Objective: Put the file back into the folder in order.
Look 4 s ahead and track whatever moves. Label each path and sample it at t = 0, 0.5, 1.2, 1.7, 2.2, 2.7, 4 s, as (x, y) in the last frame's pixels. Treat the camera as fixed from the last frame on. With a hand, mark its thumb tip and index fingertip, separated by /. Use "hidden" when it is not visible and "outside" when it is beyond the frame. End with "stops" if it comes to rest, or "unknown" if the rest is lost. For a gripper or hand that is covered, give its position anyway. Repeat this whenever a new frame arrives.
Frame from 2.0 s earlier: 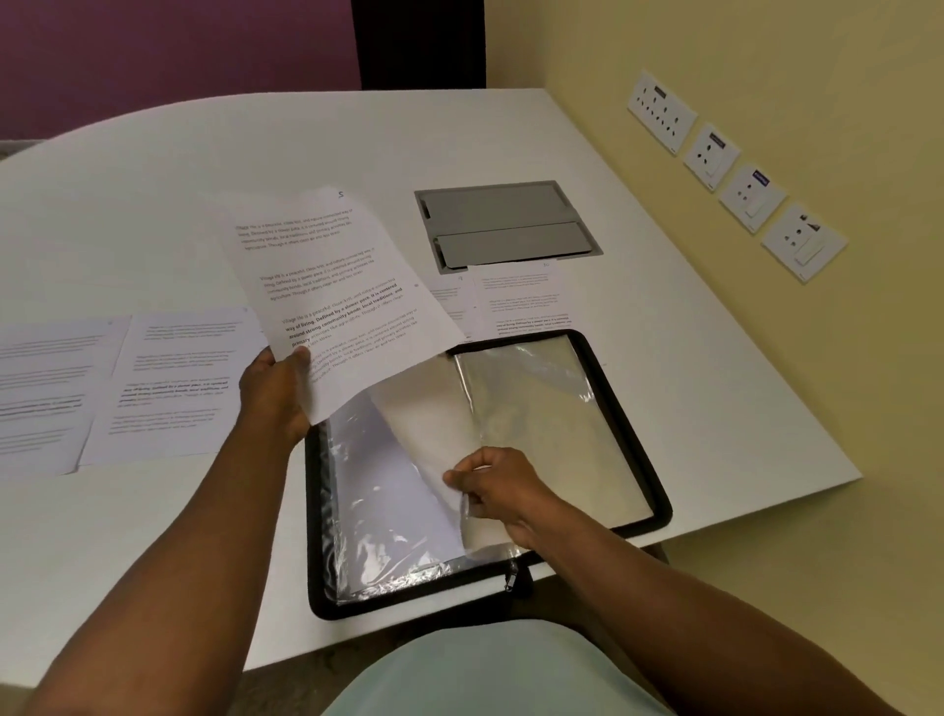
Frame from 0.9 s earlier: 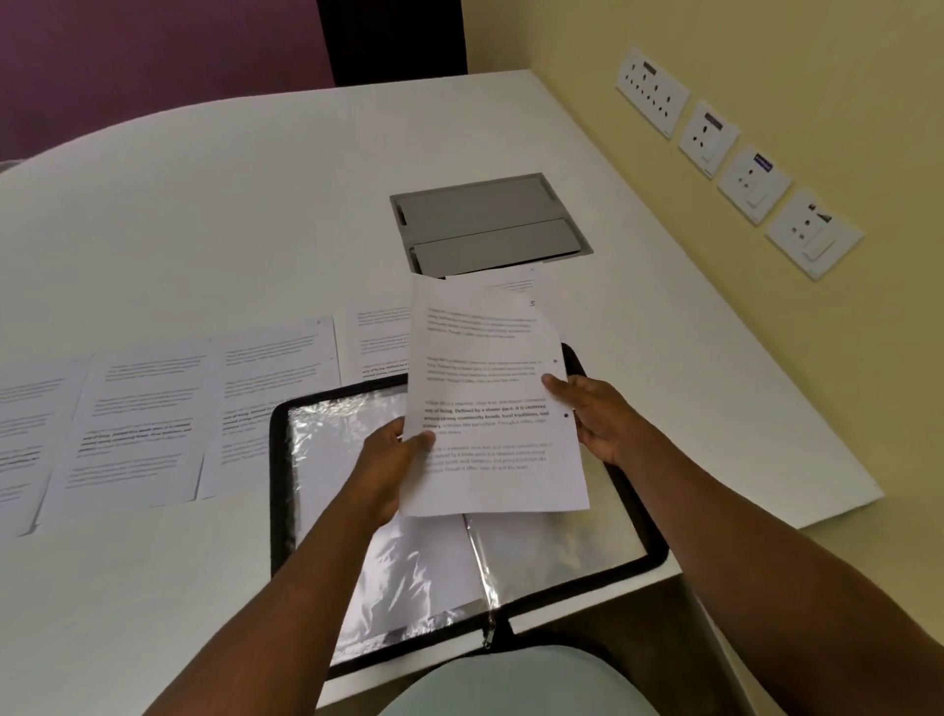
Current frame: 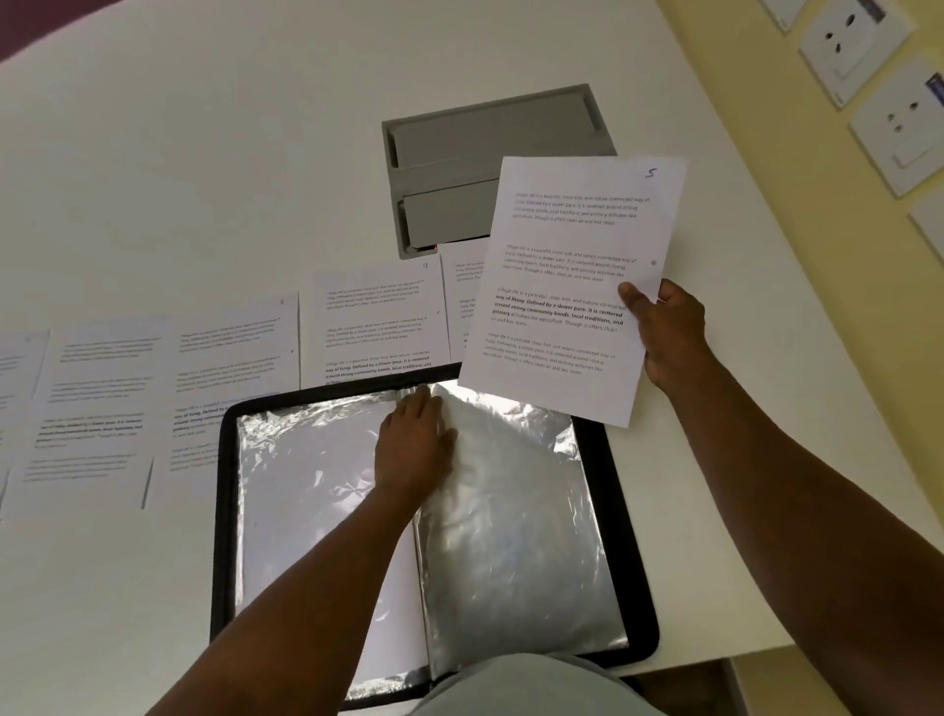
printed sheet numbered 5: (569, 285) (565, 253) (555, 227) (527, 197) (466, 266) (473, 276) (472, 319)
clear plastic sleeve: (513, 524) (515, 517) (513, 506) stops
left hand: (449, 433)/(433, 400) (441, 409)/(444, 400) (484, 401)/(475, 389) (482, 383)/(481, 387) (486, 370)/(485, 370) (446, 391)/(451, 388) (483, 382)/(489, 383)
right hand: (619, 288)/(623, 282) (608, 263)/(611, 257) (598, 237)/(601, 235) (558, 235)/(562, 225) (507, 273)/(508, 264) (516, 275)/(516, 268) (514, 310)/(506, 298)

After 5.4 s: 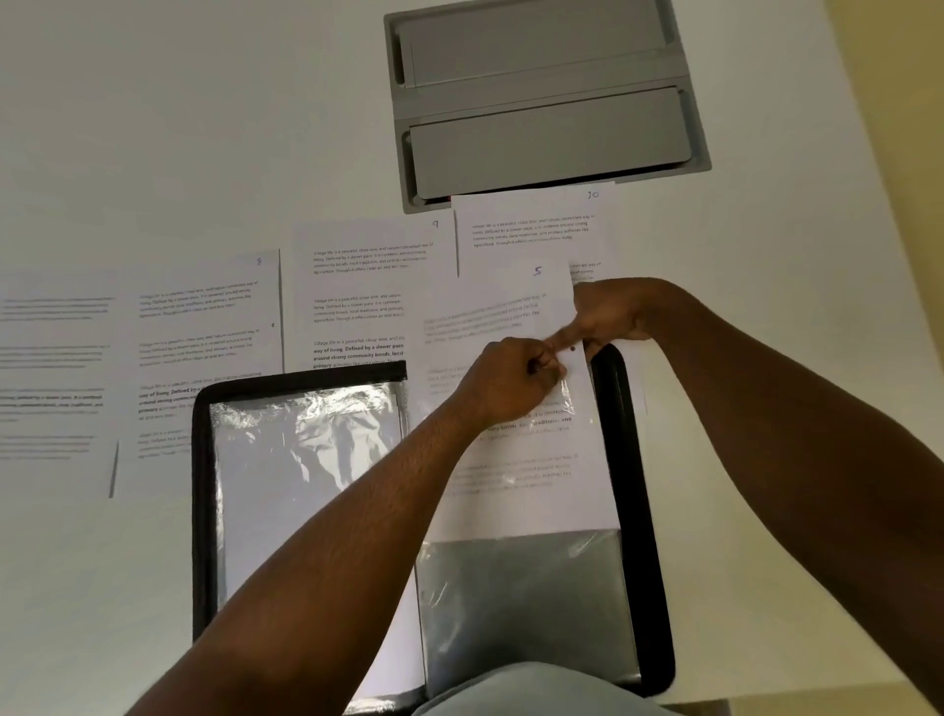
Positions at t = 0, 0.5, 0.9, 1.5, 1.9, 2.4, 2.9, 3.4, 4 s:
printed sheet numbered 5: (509, 413) (509, 460) (519, 502) (519, 521) (523, 528) (428, 549) (295, 574) (278, 427) (278, 427)
clear plastic sleeve: (522, 524) (519, 519) (522, 520) (522, 524) (523, 533) (427, 550) (295, 578) (270, 423) (270, 423)
left hand: (560, 364)/(557, 376) (557, 366)/(553, 377) (488, 400)/(497, 384) (481, 377)/(490, 375) (453, 445)/(424, 396) (321, 535)/(294, 474) (176, 502)/(241, 505) (242, 530)/(210, 477) (17, 512)/outside
right hand: (542, 355)/(532, 333) (519, 328)/(514, 317) (536, 368)/(527, 361) (526, 348)/(539, 366) (564, 479)/(560, 471) (425, 493)/(417, 484) (187, 547)/(232, 565) (328, 544)/(357, 476) (82, 545)/(84, 492)

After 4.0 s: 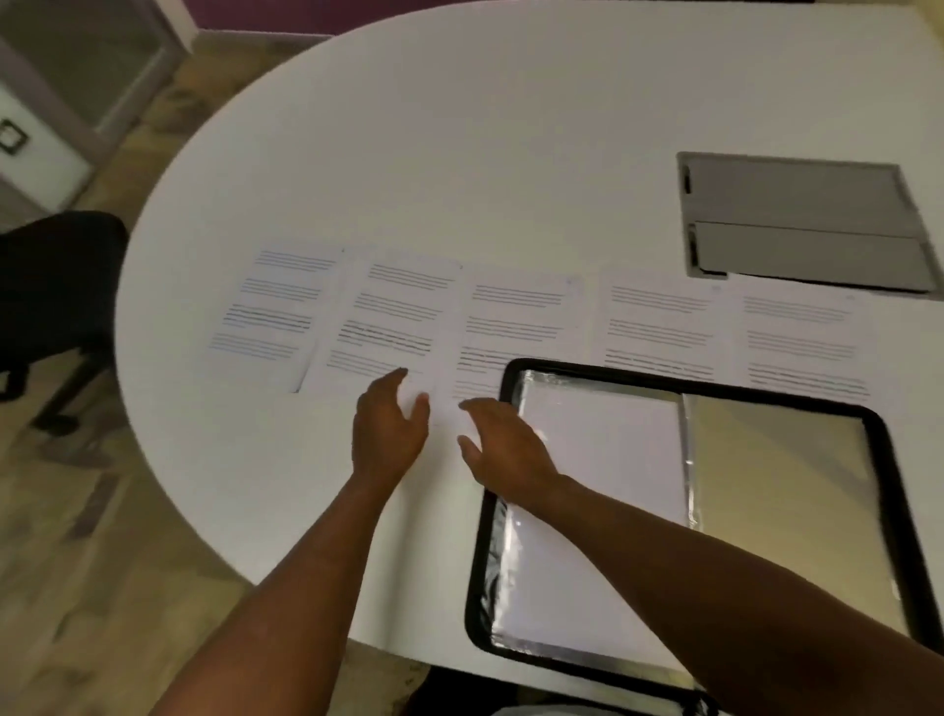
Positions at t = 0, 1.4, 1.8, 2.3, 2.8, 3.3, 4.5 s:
printed sheet numbered 6: (274, 310) (284, 321) (268, 333) (224, 317) (303, 309) (561, 358) (821, 461)
left hand: (424, 395)/(401, 371) (236, 356)/(171, 354) (236, 376)/(190, 382) (167, 355)/(154, 340) (248, 368)/(239, 350) (522, 411)/(525, 387) (788, 476)/(770, 467)
right hand: (460, 435)/(462, 398) (281, 391)/(275, 370) (285, 395)/(280, 383) (280, 344)/(307, 333) (379, 339)/(380, 344) (654, 425)/(652, 427) outside

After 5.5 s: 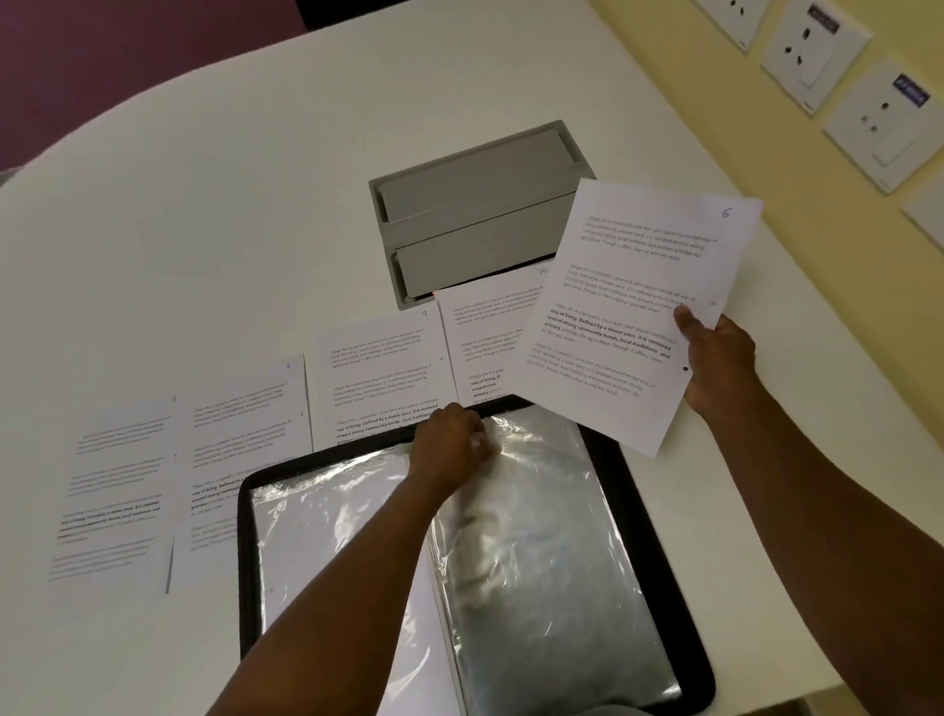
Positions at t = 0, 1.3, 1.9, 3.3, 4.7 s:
printed sheet numbered 6: (631, 310) (476, 296) (471, 322) (457, 328) (497, 418)
left hand: (489, 440)/(479, 432) (480, 430)/(481, 427) (483, 425)/(486, 424) (470, 424)/(473, 423) (516, 415)/(519, 417)
right hand: (676, 308)/(676, 305) (509, 306)/(508, 299) (511, 306)/(506, 299) (496, 309)/(491, 299) (505, 370)/(500, 358)

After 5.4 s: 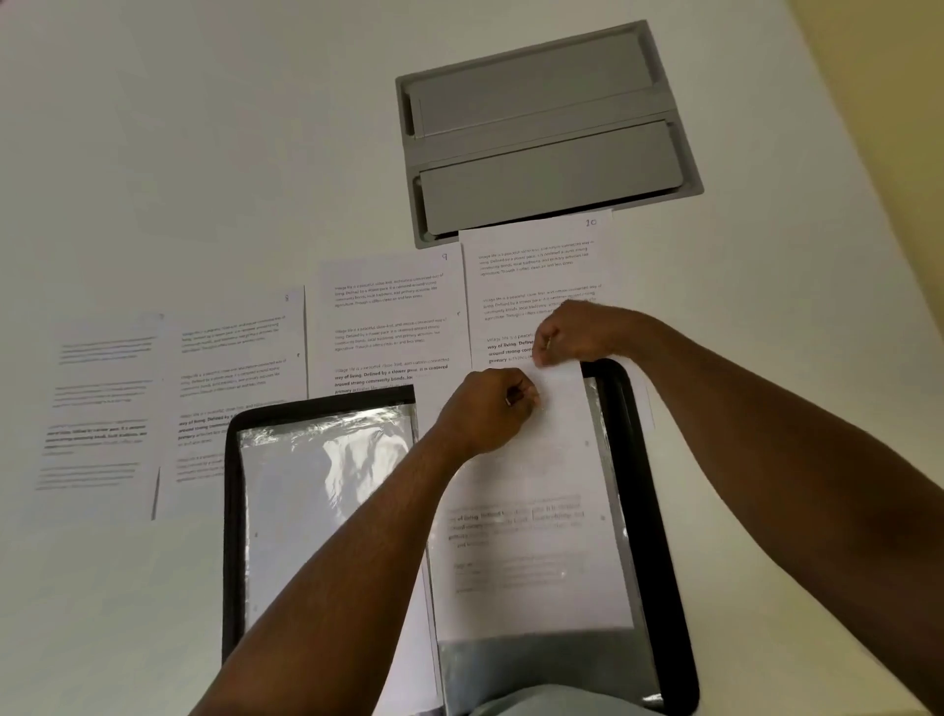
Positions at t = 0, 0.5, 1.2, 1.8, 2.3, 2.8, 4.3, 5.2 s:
printed sheet numbered 6: (524, 502) (532, 543) (495, 587) (316, 598) (339, 563) stops
printed sheet numbered 7: (97, 419) (97, 419) (97, 419) (97, 419) (97, 419) (97, 419) (183, 441) (705, 357)
clear plastic sleeve: (534, 539) (534, 548) (495, 587) (316, 601) (339, 563) stops
left hand: (530, 397)/(533, 396) (481, 406)/(491, 399) (459, 503)/(465, 487) (244, 556)/(250, 543) (233, 546)/(235, 523) (47, 499)/(4, 493) (59, 548)/(62, 537) (474, 431)/(482, 398)
right hand: (535, 364)/(534, 361) (553, 400)/(552, 403) (495, 482)/(471, 480) (297, 552)/(316, 509) (310, 573)/(325, 531) (111, 532)/(113, 489) (206, 427)/(226, 405) (778, 387)/(776, 378)

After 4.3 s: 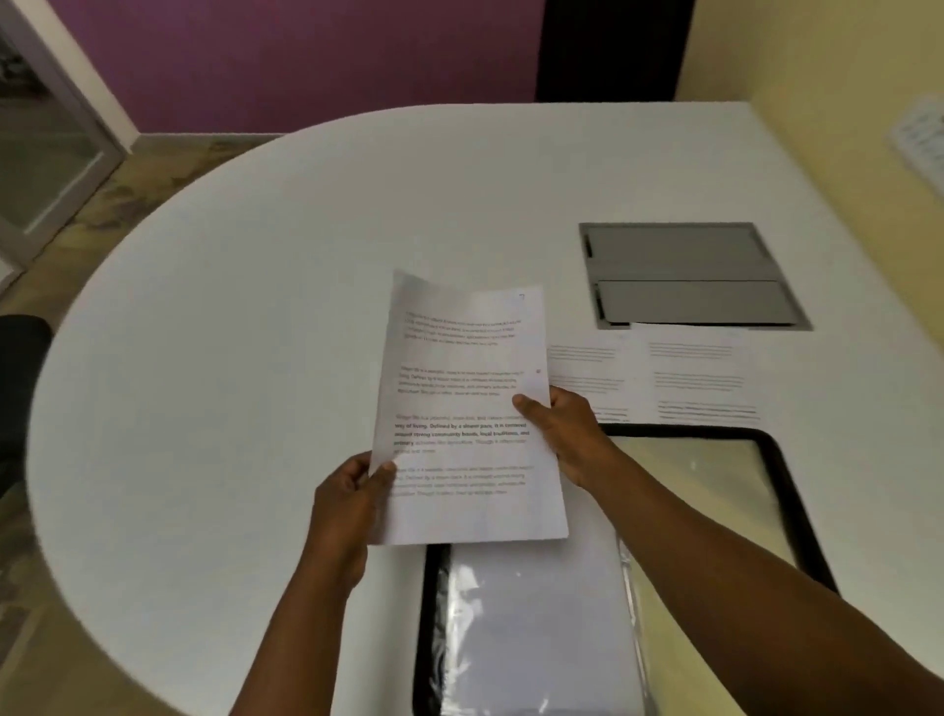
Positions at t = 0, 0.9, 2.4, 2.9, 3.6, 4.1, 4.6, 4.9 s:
printed sheet numbered 7: (466, 413) (855, 427) (701, 306) (665, 358) (649, 372) (653, 373) (655, 397) (667, 414)
clear plastic sleeve: (715, 546) (715, 546) (734, 535) (735, 541) (732, 545) (728, 544) stops
left hand: (393, 464)/(395, 457) (661, 462)/(661, 441) (681, 449)/(690, 443) (685, 443)/(688, 440) (687, 431)/(679, 434) (665, 441)/(667, 442) stops
right hand: (513, 398)/(514, 389) (931, 442)/(924, 440) (743, 329)/(743, 324) (719, 357)/(712, 352) (700, 368)/(685, 363) (710, 368)/(696, 362) (703, 385)/(685, 378) (716, 406)/(698, 400)

